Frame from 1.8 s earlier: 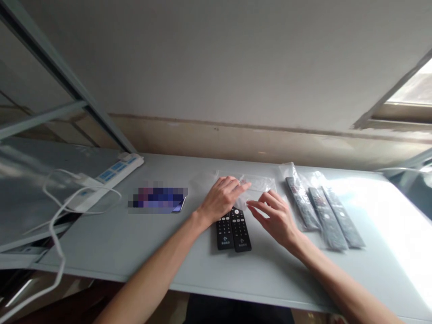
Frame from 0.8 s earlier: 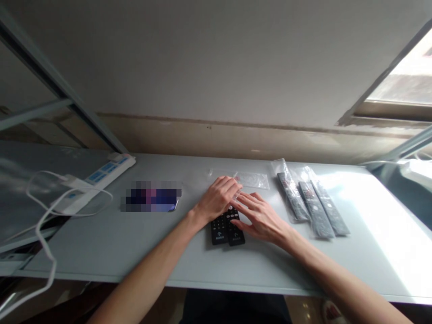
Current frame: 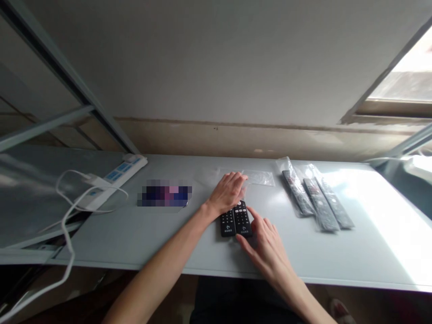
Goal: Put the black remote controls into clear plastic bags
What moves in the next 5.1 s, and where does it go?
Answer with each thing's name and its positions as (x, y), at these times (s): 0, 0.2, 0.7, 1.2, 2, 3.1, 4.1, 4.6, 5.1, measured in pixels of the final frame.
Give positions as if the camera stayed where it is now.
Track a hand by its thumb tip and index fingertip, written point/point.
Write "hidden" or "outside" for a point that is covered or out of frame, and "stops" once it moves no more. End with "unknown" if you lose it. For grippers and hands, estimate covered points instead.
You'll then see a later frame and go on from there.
black remote control: (242, 216) (241, 214) (264, 188) (263, 183) (246, 198) (239, 194) (253, 191) (266, 195) (286, 200)
clear plastic bag: (221, 183) (223, 183) (217, 180) (217, 178) (224, 183) (237, 197) (260, 188) (273, 189) (284, 192)
left hand: (245, 188)/(247, 181) (248, 190)/(249, 185) (242, 184)/(243, 181) (236, 180)/(239, 179) (249, 194)/(253, 186) (236, 191)/(237, 186) (236, 189)/(243, 176) (247, 197)/(255, 178) (240, 196)/(245, 186)
right hand: (240, 231)/(246, 206) (238, 225)/(243, 202) (281, 181)/(277, 175) (282, 170)/(277, 169) (252, 197)/(259, 198) (259, 190)/(257, 192) (287, 175)/(290, 171) (280, 176)/(276, 179) (274, 187)/(281, 165)

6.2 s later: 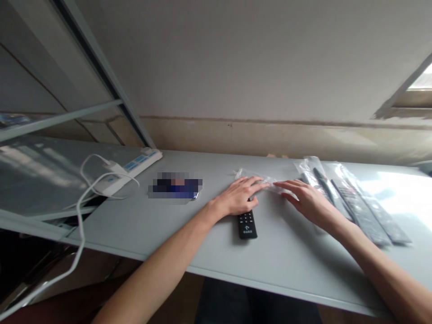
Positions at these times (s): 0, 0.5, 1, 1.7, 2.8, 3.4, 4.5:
clear plastic bag: (263, 182) (270, 171) (259, 174) (254, 178) (252, 178) (250, 181) (238, 183)
left hand: (255, 196)/(271, 186) (260, 178)/(256, 183) (269, 187)/(268, 177) (239, 175)/(267, 158) (249, 175)/(255, 179) (249, 179)/(255, 180) (255, 187)/(265, 182)
right hand: (282, 192)/(272, 185) (291, 181)/(289, 182) (278, 190)/(274, 189) (274, 195)/(262, 178) (282, 186)/(279, 181) (272, 195)/(260, 183) (269, 200)/(262, 202)

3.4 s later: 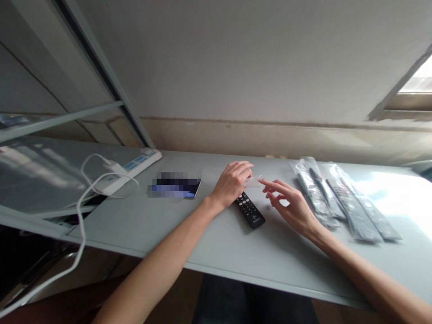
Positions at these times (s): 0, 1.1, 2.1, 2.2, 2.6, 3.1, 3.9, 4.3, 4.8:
clear plastic bag: (247, 180) (235, 182) (245, 179) (245, 179) (242, 180) (239, 179) (233, 180) stops
left hand: (247, 179)/(253, 179) (252, 187)/(262, 181) (240, 178)/(259, 165) (240, 179)/(258, 166) (236, 186)/(262, 170) (245, 180)/(259, 175) (255, 186)/(259, 183) (256, 188)/(258, 184) (252, 188)/(255, 191)
right hand: (269, 194)/(257, 182) (265, 199)/(258, 200) (278, 196)/(261, 190) (278, 195)/(264, 193) (275, 195)/(264, 183) (274, 196)/(262, 187) (272, 201)/(259, 198) (275, 199)/(255, 193) (267, 205)/(247, 195)

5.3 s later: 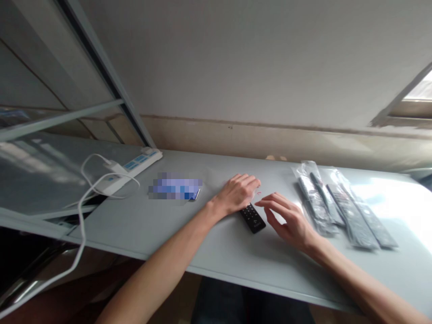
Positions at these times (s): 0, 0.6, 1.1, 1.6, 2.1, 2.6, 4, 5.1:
black remote control: (250, 215) (258, 205) (285, 192) (284, 188) (255, 197) (277, 186) (275, 201) (291, 191)
clear plastic bag: (232, 184) (229, 181) (228, 181) (228, 181) (230, 184) (269, 185) (275, 194) (289, 183)
left hand: (252, 191)/(256, 192) (251, 184)/(255, 183) (249, 184)/(254, 181) (248, 184)/(252, 184) (260, 198)/(262, 193) (251, 193)/(255, 181) (271, 208)/(275, 199) (248, 196)/(248, 203)
right hand: (266, 210)/(253, 207) (266, 204)/(263, 190) (308, 172)/(308, 173) (310, 172)/(310, 176) (269, 197)/(273, 195) (301, 174)/(305, 185) (277, 191)/(271, 174) (283, 202)/(281, 206)

